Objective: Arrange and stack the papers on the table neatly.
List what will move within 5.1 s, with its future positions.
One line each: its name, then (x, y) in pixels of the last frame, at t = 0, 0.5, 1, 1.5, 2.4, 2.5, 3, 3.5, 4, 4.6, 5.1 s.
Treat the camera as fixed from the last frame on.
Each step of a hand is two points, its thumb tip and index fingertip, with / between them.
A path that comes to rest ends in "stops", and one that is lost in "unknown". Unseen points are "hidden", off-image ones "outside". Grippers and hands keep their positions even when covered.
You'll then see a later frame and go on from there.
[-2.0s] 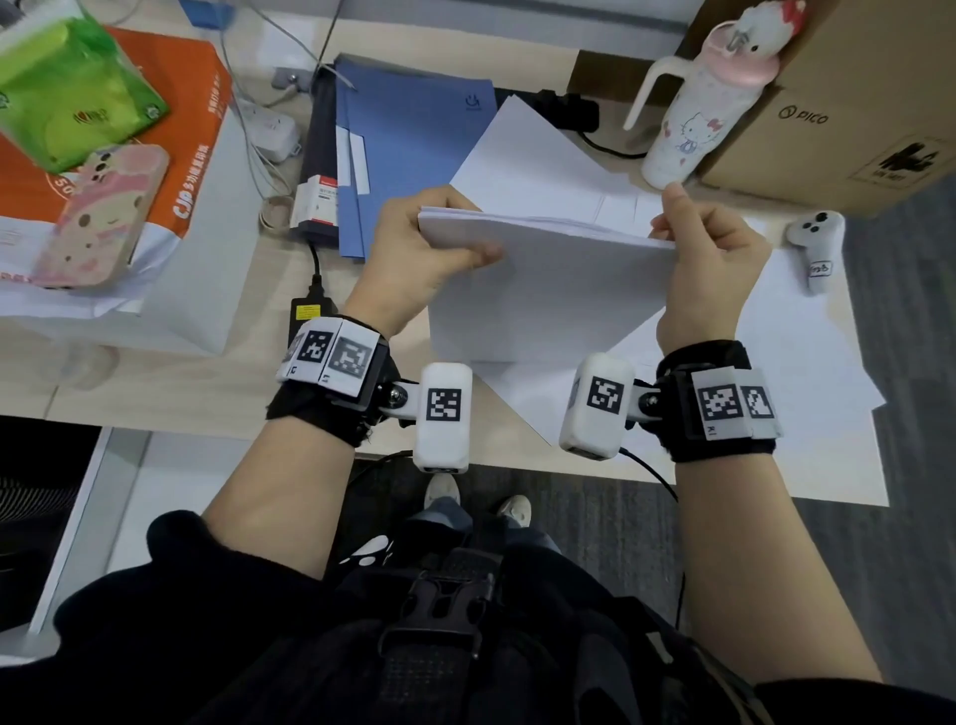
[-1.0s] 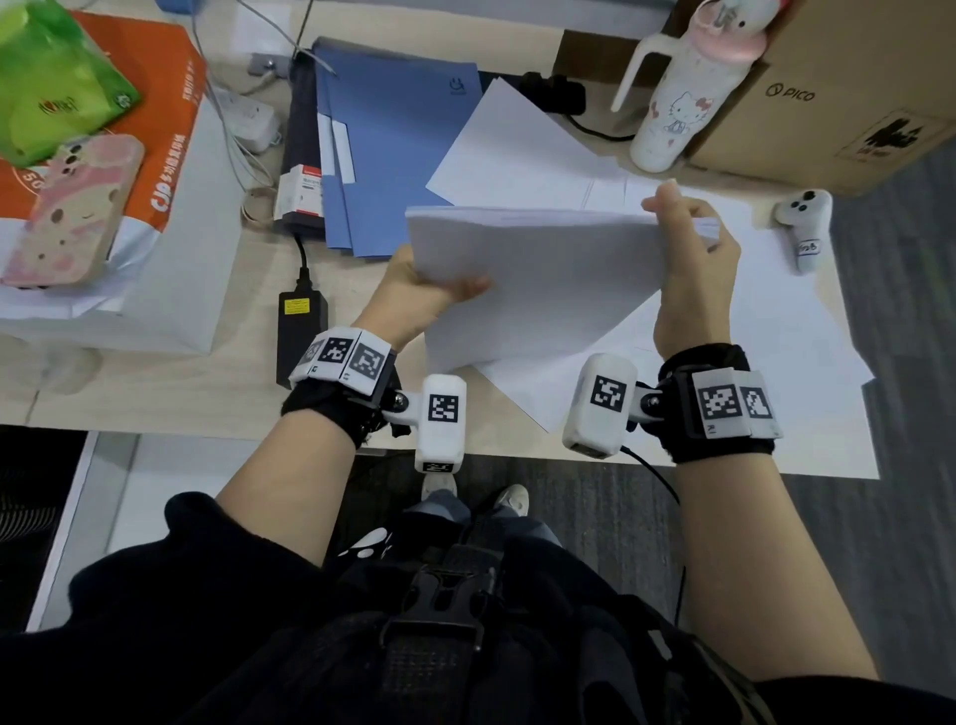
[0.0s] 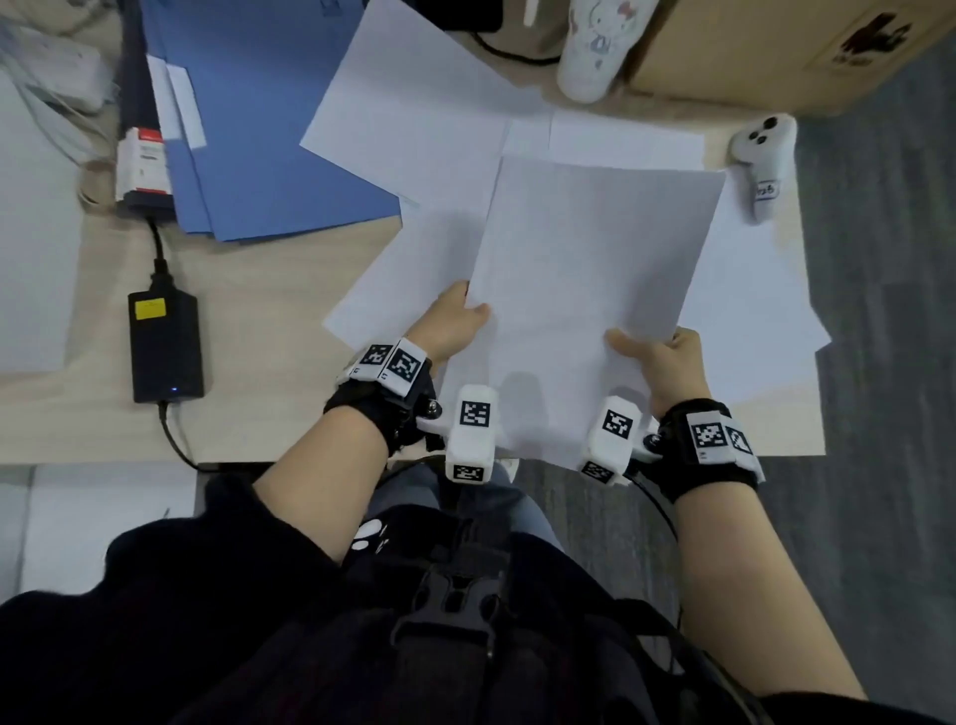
stack of white paper: (583, 299) (619, 280) (617, 287) (648, 259) (659, 262) (655, 276) (652, 303) (639, 299) (642, 303) (647, 272) (631, 321)
few loose white sheets: (406, 281) (406, 281) (472, 240) (527, 161) hidden hidden hidden hidden hidden hidden hidden
bunch of loose white sheets: hidden hidden hidden hidden (517, 191) (517, 191) (517, 191) (522, 192) (546, 186) (511, 131) (483, 220)
left hand: (489, 304)/(495, 292) (500, 259)/(489, 234) (451, 239)/(418, 224) (501, 193)/(511, 188) (592, 252)/(589, 224) (590, 250)/(584, 227) (522, 237)/(474, 207) (510, 240)/(475, 220) (540, 222)/(532, 218) (466, 181)/(455, 162) (418, 249)/(417, 236)
right hand: (604, 337)/(613, 334) (643, 316)/(648, 312) (642, 314)/(648, 309) (673, 301)/(673, 295) (677, 303)/(692, 289) (679, 308)/(683, 300) (688, 314)/(693, 302) (680, 316)/(689, 304) (682, 319)/(690, 308) (689, 295)/(702, 289) (678, 319)/(689, 307)

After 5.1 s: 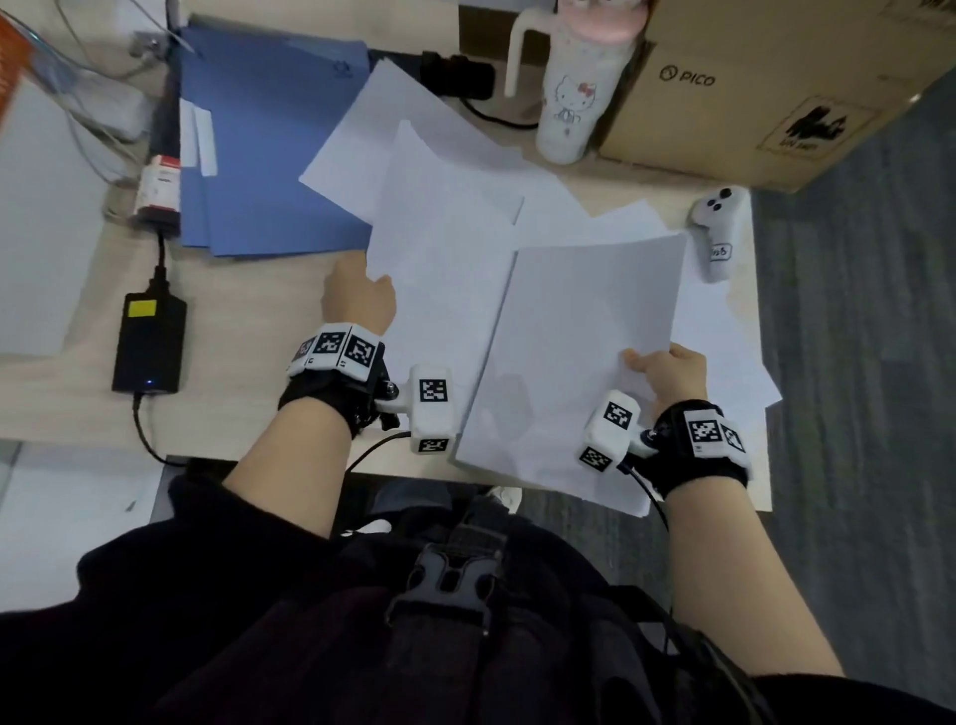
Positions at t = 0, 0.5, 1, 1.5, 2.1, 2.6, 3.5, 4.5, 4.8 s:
stack of white paper: (575, 359) (579, 370) (587, 373) (593, 378) (581, 356) (505, 355) (486, 315) (322, 224) (272, 248)
bunch of loose white sheets: (441, 254) (448, 266) (448, 266) (561, 236) (473, 261) (409, 263) (390, 186) (215, 69) hidden
left hand: (377, 274)/(381, 263) (410, 294)/(391, 245) (509, 306)/(500, 289) (515, 298)/(514, 277) (425, 294)/(434, 293) (398, 294)/(371, 278) (397, 286)/(403, 288) (220, 265)/(211, 234) (194, 284)/(197, 256)
right hand: (619, 361)/(626, 350) (625, 382)/(631, 374) (628, 390)/(634, 382) (628, 396)/(632, 389) (623, 369)/(626, 361) (542, 371)/(548, 364) (526, 350)/(530, 349) (360, 281)/(393, 247) (310, 290)/(317, 257)

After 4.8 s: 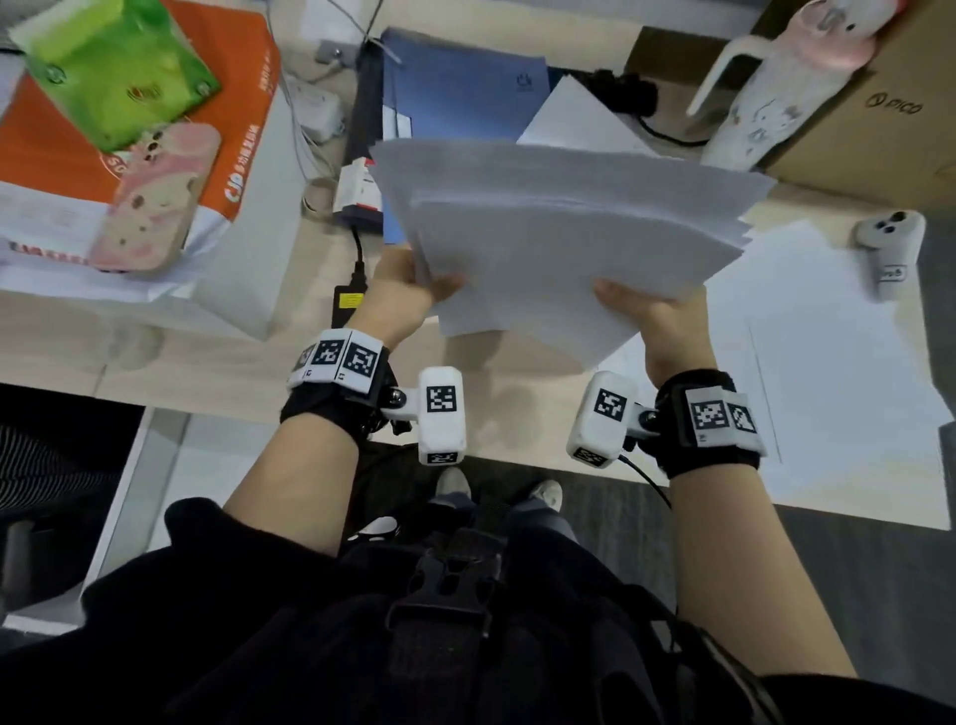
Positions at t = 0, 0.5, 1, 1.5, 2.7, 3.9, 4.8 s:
stack of white paper: (556, 251) (551, 229) (545, 264) (539, 269) (539, 271) (572, 270) (648, 249)
left hand: (462, 281)/(466, 255) (461, 212)/(449, 183) (469, 147)/(471, 171) (458, 163)/(471, 187) (494, 248)/(481, 214) (507, 294)/(504, 260) (571, 272)/(575, 259)
right hand: (595, 292)/(612, 262) (591, 268)/(610, 245) (664, 197)/(628, 239) (662, 200)/(659, 218) (647, 189)/(661, 220) (607, 286)/(635, 258) (660, 301)/(673, 281)

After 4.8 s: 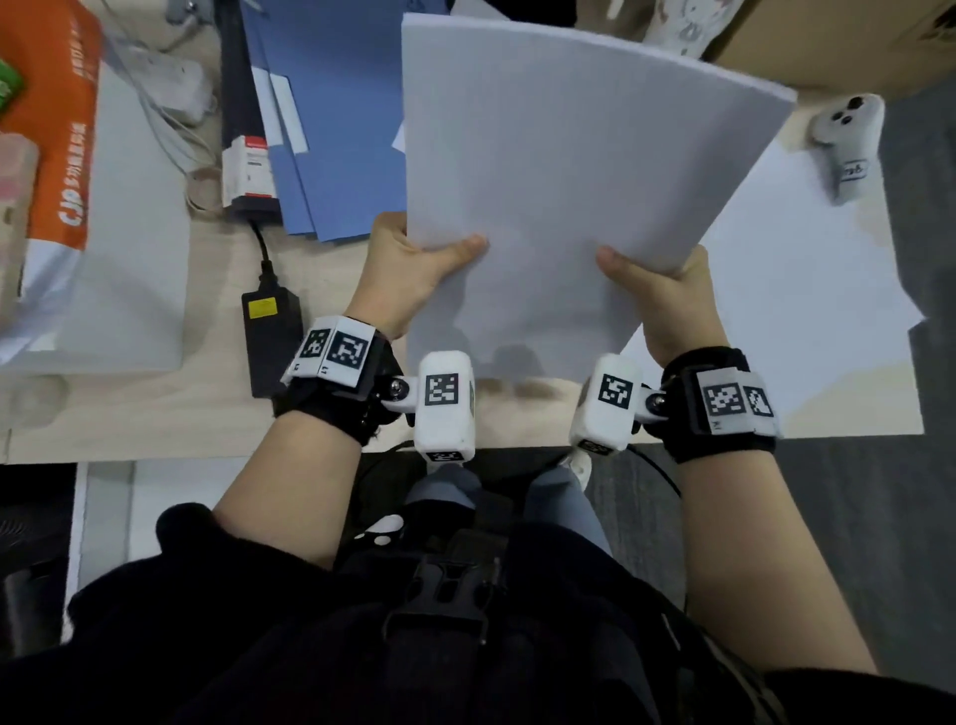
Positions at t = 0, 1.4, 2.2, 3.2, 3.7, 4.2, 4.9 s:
stack of white paper: (565, 202) (781, 319) (777, 312) (786, 257) (822, 235) (857, 206) (788, 244)
thin pile of white sheets: hidden (640, 246) (659, 208) (709, 178) (692, 151) (686, 146) hidden
left hand: (484, 242)/(482, 229) (633, 278)/(589, 282) (626, 259)/(613, 247) (681, 256)/(702, 261) (713, 263)/(691, 242) (712, 254)/(711, 234) (707, 262)/(694, 214)
right hand: (589, 259)/(600, 235) (801, 352)/(809, 351) (799, 346)/(807, 341) (819, 320)/(790, 307) (823, 299)/(825, 287) (886, 260)/(903, 225) (828, 278)/(840, 244)

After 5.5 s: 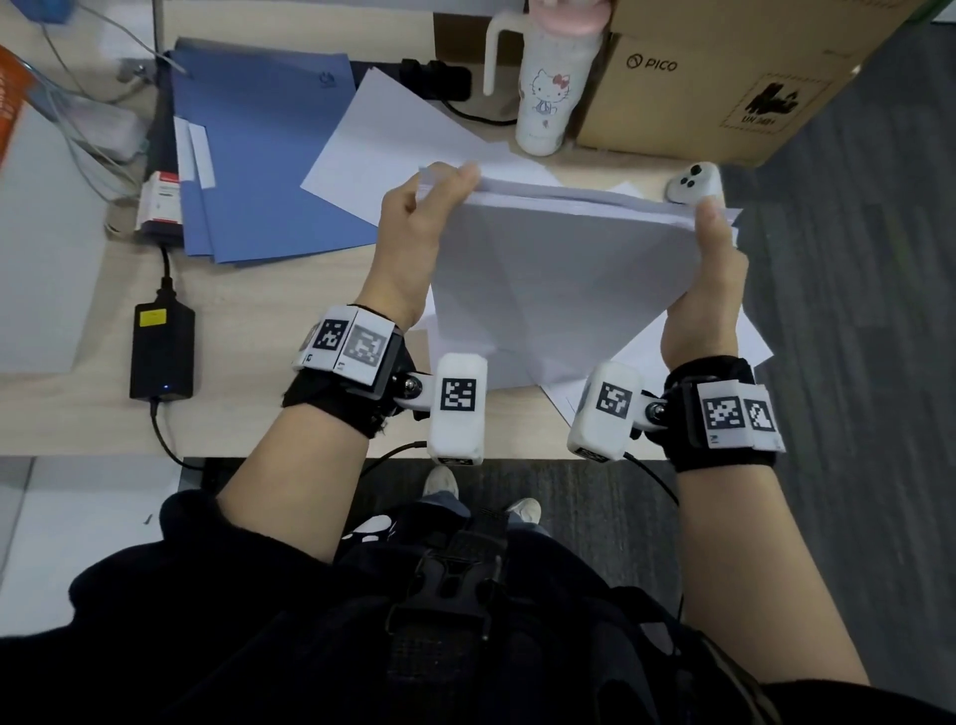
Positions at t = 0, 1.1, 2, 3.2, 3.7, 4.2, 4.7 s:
stack of white paper: (565, 281) (556, 290) (548, 294) (612, 340) (584, 278) (564, 272) (575, 270)
loose white paper sheet: (381, 142) (381, 142) (381, 142) (381, 142) (381, 142) (422, 123) (419, 171)
left hand: (486, 166)/(484, 207) (499, 286)/(501, 257) (483, 319)/(481, 286) (474, 343)/(451, 326) (437, 265)/(408, 261) (421, 208)/(426, 232) (395, 250)/(392, 233)
right hand: (705, 180)/(663, 219) (594, 299)/(621, 261) (563, 335)/(586, 301) (632, 375)/(641, 369) (601, 306)/(607, 305) (588, 298)/(595, 296) (597, 300)/(603, 307)

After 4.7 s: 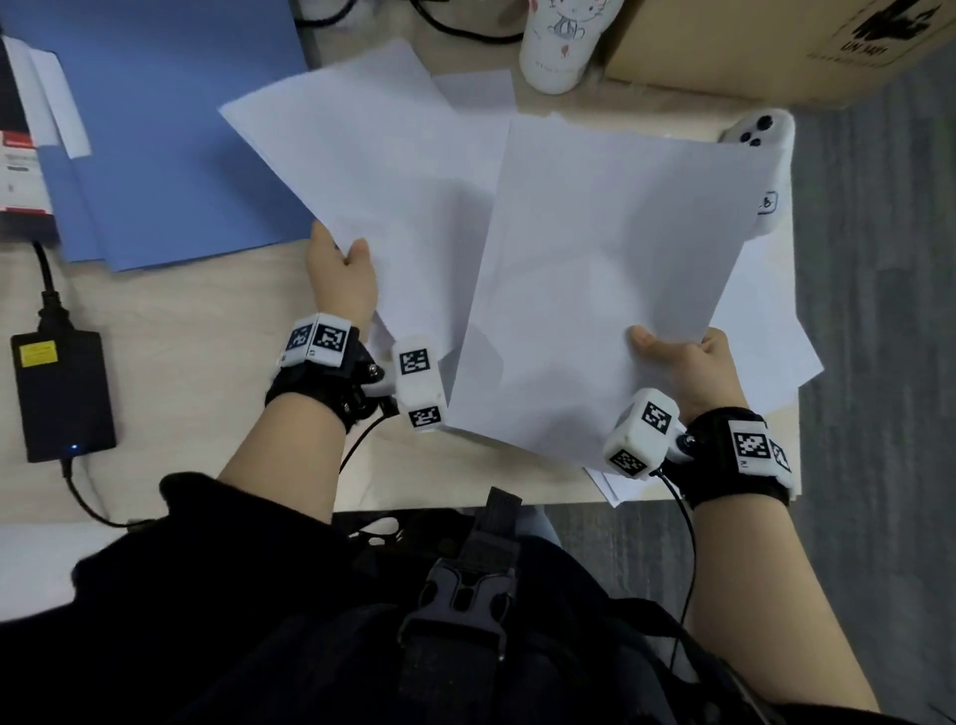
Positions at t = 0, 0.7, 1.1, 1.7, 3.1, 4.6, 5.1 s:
stack of white paper: (600, 284) (607, 358) (596, 356) (599, 325) (600, 340) (500, 251) (542, 179)
loose white paper sheet: (381, 179) (464, 246) (476, 244) (442, 195) (350, 243) outside outside
left hand: (358, 247)/(352, 222) (444, 309)/(428, 310) (450, 299)/(436, 279) (391, 222)/(385, 210) (283, 281)/(314, 312) (150, 236)/(203, 267) (208, 168)/(263, 199)
right hand: (628, 330)/(634, 336) (632, 393)/(635, 393) (627, 383)/(632, 380) (628, 354)/(632, 349) (631, 373)/(638, 367) (522, 407)/(561, 333) (568, 324)/(561, 275)

